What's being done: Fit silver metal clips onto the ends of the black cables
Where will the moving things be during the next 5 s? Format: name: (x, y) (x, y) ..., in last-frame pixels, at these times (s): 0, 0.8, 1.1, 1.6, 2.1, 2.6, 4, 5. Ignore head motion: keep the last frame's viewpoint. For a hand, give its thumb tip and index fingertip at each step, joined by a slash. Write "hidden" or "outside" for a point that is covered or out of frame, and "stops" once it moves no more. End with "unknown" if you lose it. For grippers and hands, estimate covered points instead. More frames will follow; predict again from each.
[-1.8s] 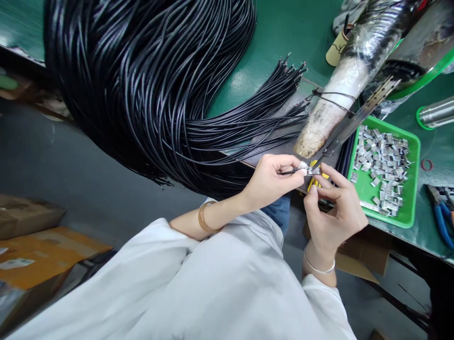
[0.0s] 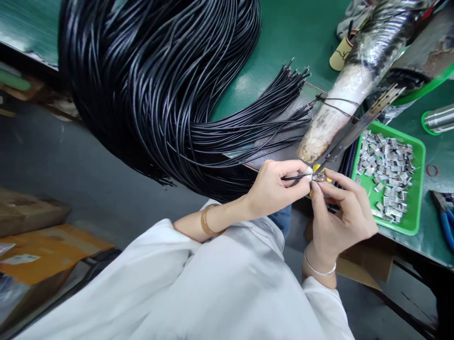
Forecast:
black cable with plug end: (294, 178) (298, 200) (308, 204) (293, 178) (294, 174) (293, 174) (297, 173) (296, 172)
silver metal clip: (320, 177) (322, 201) (319, 204) (313, 182) (318, 175) (314, 177) (319, 176) (318, 176)
left hand: (311, 181)/(310, 183) (323, 208)/(313, 201) (310, 210)/(316, 210) (309, 186)/(305, 187) (310, 176)/(308, 180) (309, 181)/(304, 182) (315, 178)/(307, 180) (310, 178)/(303, 181)
right hand: (315, 186)/(318, 186) (328, 198)/(334, 200) (325, 192)/(330, 195) (325, 197)/(334, 195) (313, 186)/(316, 183) (310, 189)/(314, 191) (332, 213)/(332, 214) unknown

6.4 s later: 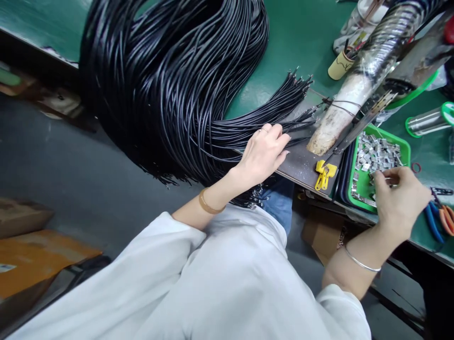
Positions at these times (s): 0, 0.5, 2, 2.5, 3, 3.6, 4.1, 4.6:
black cable with plug end: hidden (267, 110) (303, 180) (300, 183) (301, 188) (306, 176) (301, 170) (300, 168)
silver metal clip: hidden hidden (322, 178) (321, 181) (322, 179) (325, 179) (320, 170) (321, 168)
left hand: (285, 149)/(286, 145) (263, 134)/(266, 114) (325, 188)/(318, 188) (322, 190)/(317, 194) (316, 192)/(318, 192) (326, 186)/(314, 183) (320, 174)/(317, 177) (320, 171)/(318, 173)
right hand: (377, 175)/(384, 175) (368, 178)/(372, 180) (323, 185)/(324, 184) (323, 189)/(325, 186) (322, 187)/(321, 189) (333, 195)/(333, 190) (317, 184)/(321, 186) (317, 179)/(321, 183)

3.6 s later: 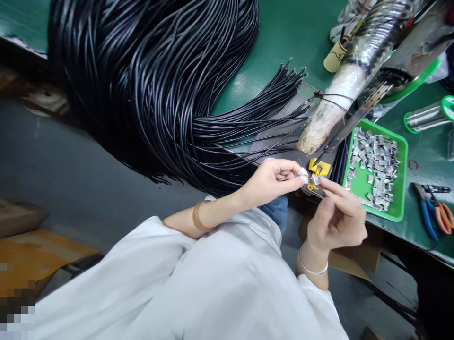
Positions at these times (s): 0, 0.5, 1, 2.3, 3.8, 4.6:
black cable with plug end: (297, 176) (291, 170) (291, 167) (291, 168) (292, 173) (290, 173)
silver metal clip: (316, 179) (312, 169) (313, 167) (317, 167) (314, 177) (312, 176)
left hand: (317, 187)/(305, 183) (311, 174)/(309, 177) (312, 170)/(309, 172) (308, 171)/(311, 173) (307, 181)/(309, 182) (307, 180)/(303, 184)
right hand: (324, 196)/(324, 191) (309, 184)/(312, 186) (309, 179)/(312, 183) (312, 178)/(316, 176) (351, 196)/(368, 188) (327, 183)/(332, 184)

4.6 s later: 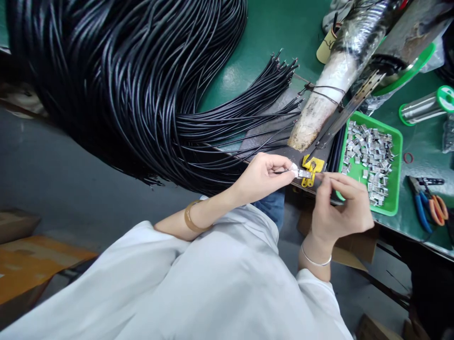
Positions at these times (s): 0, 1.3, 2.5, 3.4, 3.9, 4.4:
black cable with plug end: (282, 171) (289, 183) (284, 168) (284, 164) (282, 171) hidden
silver metal clip: (304, 174) (309, 185) (308, 171) (309, 163) (307, 170) hidden
left hand: (299, 178)/(296, 181) (296, 189)/(300, 189) (305, 177)/(297, 179) (300, 165)/(305, 168) (296, 174)/(299, 177) (281, 179)/(280, 177)

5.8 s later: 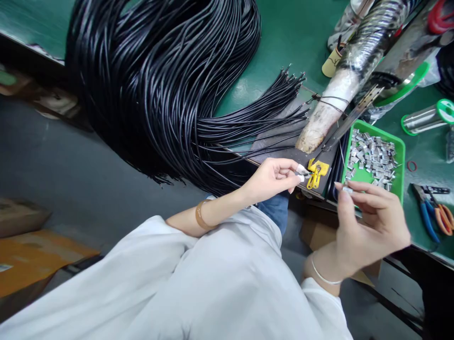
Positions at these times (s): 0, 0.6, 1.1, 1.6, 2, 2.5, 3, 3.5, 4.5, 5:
black cable with plug end: (294, 173) (290, 181) (292, 185) (292, 175) (291, 177) (289, 179) (290, 182) (292, 176) (288, 177) (287, 173)
silver metal clip: (347, 190) (314, 175) (317, 174) (314, 175) (310, 172) (307, 175) (306, 177) (323, 176) (312, 172) (325, 173)
left hand: (307, 181)/(303, 178) (310, 186)/(307, 183) (308, 185)/(306, 189) (308, 180)/(302, 182) (310, 185)/(302, 185) (308, 186)/(302, 190) (309, 189)/(303, 194) (312, 186)/(300, 185) (303, 184)/(299, 184) (304, 180)/(297, 182)
right hand: (340, 190)/(349, 195) (315, 182)/(316, 181) (313, 185)/(314, 185) (312, 183)/(317, 182) (310, 180)/(312, 178) (309, 185)/(310, 180) (309, 188)/(310, 183) (323, 185)/(328, 183) (308, 186)/(308, 181) (314, 187)/(320, 183)

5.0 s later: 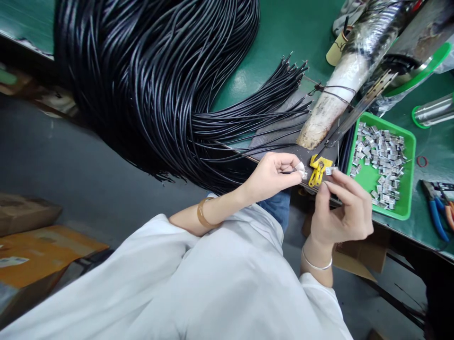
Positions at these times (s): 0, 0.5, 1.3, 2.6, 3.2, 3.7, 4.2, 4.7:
black cable with plug end: (288, 171) (291, 165) (293, 159) (292, 164) (293, 163) (293, 164) (294, 165) (294, 169)
silver metal clip: (328, 171) (310, 166) (318, 160) (316, 167) (318, 164) (316, 166) (317, 164) (314, 173)
left hand: (306, 178)/(299, 180) (310, 169)/(305, 173) (311, 164)/(310, 167) (305, 169)/(305, 174) (312, 165)/(310, 170) (308, 168)/(309, 171) (307, 169)/(312, 169) (312, 178)/(309, 178)
right hand: (317, 185)/(322, 181) (306, 180)/(311, 180) (314, 174)/(317, 172) (365, 198)/(379, 189) (314, 175)/(316, 174) (313, 176)/(316, 176) (312, 172)/(315, 174) (314, 178)/(318, 177)

